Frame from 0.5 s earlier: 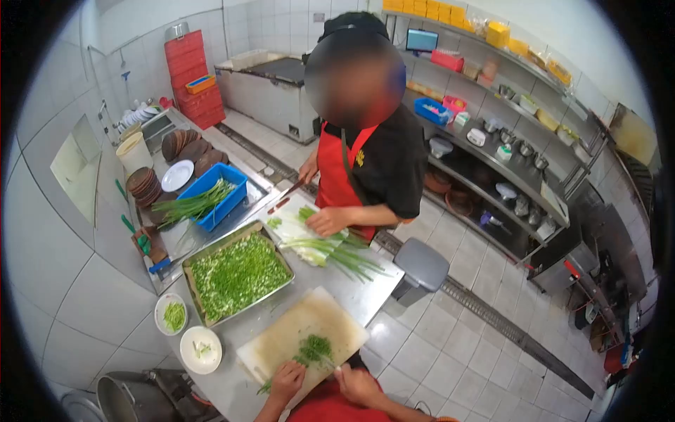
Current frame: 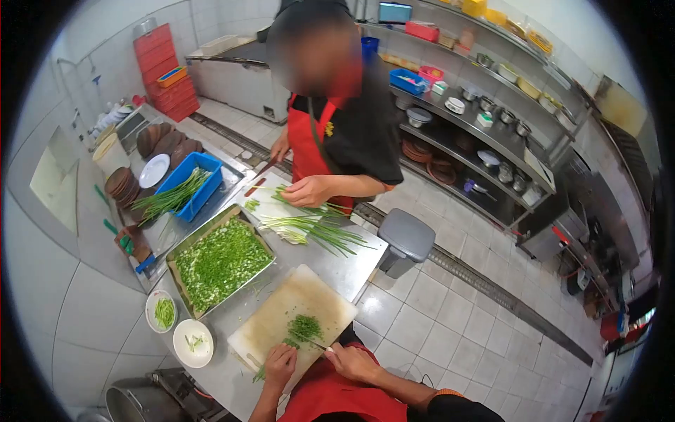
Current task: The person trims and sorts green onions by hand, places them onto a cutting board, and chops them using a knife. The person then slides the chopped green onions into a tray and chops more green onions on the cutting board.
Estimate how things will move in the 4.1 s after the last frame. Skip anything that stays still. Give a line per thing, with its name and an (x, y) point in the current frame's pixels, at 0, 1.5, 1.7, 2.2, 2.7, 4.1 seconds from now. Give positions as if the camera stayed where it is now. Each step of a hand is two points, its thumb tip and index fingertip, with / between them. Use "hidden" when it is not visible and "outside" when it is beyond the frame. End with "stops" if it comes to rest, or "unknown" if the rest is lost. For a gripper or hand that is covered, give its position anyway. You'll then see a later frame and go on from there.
kitchen knife: (321, 347) (334, 335) (311, 348) (311, 353) stops
right hand: (330, 352)/(336, 350) (341, 346)/(346, 351) (322, 357)/(330, 359) (318, 359)/(328, 359) stops

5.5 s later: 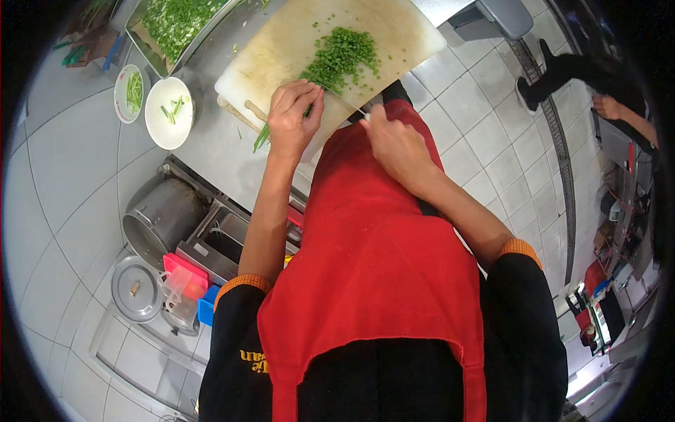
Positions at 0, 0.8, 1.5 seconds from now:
kitchen knife: (351, 105) (341, 101) (337, 105)
right hand: (364, 124)/(381, 125) (359, 124)/(367, 117) (359, 122)/(362, 121)

